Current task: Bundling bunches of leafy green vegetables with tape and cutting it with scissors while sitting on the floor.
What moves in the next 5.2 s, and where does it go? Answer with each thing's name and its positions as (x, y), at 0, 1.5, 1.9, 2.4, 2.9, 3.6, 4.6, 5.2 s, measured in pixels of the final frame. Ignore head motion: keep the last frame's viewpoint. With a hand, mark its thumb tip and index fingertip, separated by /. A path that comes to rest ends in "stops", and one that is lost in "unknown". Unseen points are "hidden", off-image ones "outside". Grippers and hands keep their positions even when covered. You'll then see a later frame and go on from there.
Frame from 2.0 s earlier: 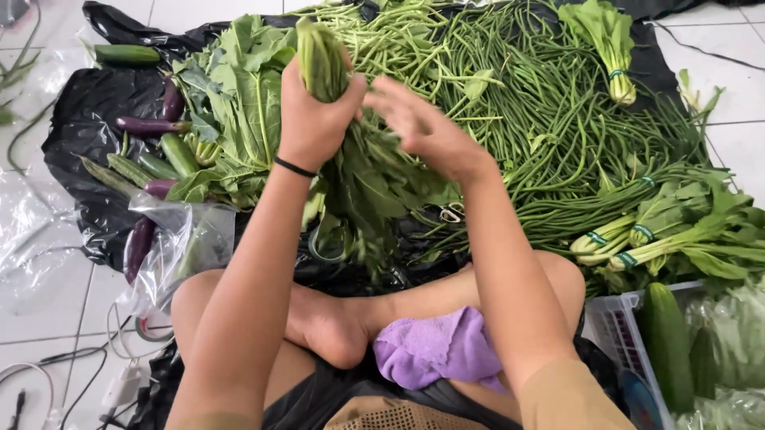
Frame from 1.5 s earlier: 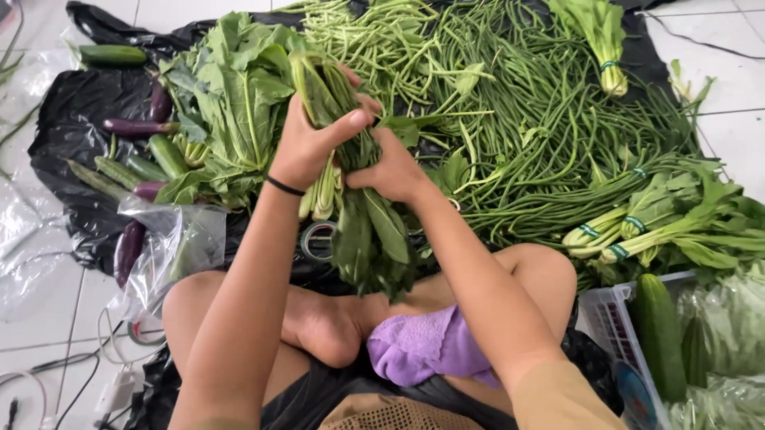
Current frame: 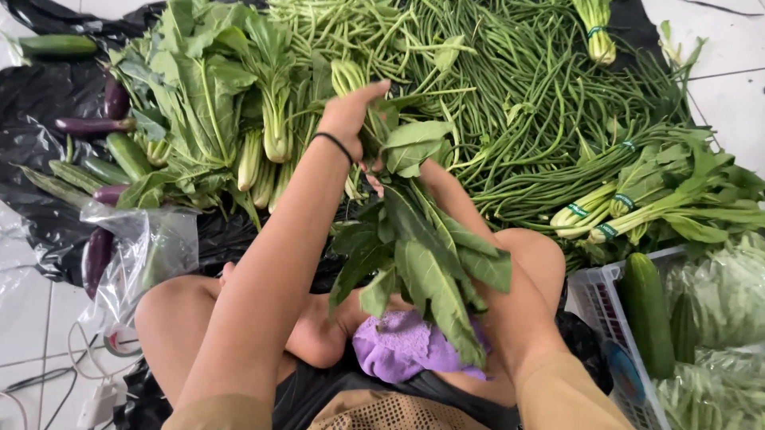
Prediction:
bunch of leafy greens: (404, 201) (366, 229) (367, 217) stops
roll of green tape: hidden (299, 222) (315, 198) (346, 196) (359, 191) stops
left hand: (382, 83)/(378, 100) (322, 228)/(309, 224) (315, 204)/(321, 196) (326, 195)/(339, 191) (334, 184)/(350, 180) (343, 184)/(346, 175) (338, 198)/(348, 193) (347, 195)/(350, 191)
right hand: (381, 177)/(387, 166) (344, 208)/(382, 186) (395, 165)/(403, 140) (363, 183)/(360, 183) (375, 183)/(369, 183) (361, 191)/(359, 185) (358, 201)/(355, 193) (361, 195)/(357, 189)

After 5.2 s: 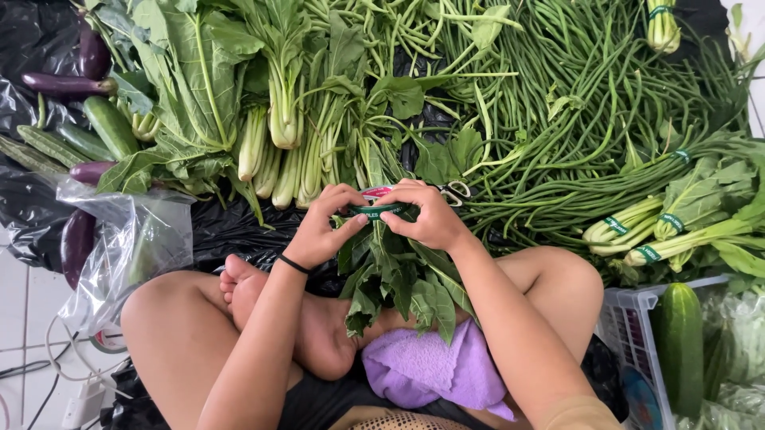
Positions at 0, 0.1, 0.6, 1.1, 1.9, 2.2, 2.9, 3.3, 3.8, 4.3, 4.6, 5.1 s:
roll of green tape: (377, 204) (377, 204) (374, 206) (374, 207) (375, 207) (375, 207) (377, 209) (384, 206) (356, 184) (361, 193) stops
left hand: (365, 216)/(370, 210) (364, 216)/(368, 208) (348, 213)/(365, 211) (348, 215)/(366, 212) (354, 223)/(364, 218) (354, 221)/(364, 215) (360, 216)/(370, 211) (364, 224)/(372, 208) (364, 212)/(356, 193) (369, 222)/(366, 203) stops
right hand: (382, 215)/(377, 207) (382, 217)/(379, 207) (380, 219)/(379, 210) (380, 220)/(378, 211) (379, 223)/(379, 213) (379, 221)/(379, 212) (382, 219)/(381, 210) (389, 209)/(386, 204) (379, 194)/(369, 163) (383, 192)/(375, 183) (383, 190)/(383, 187) (384, 184)/(386, 186)

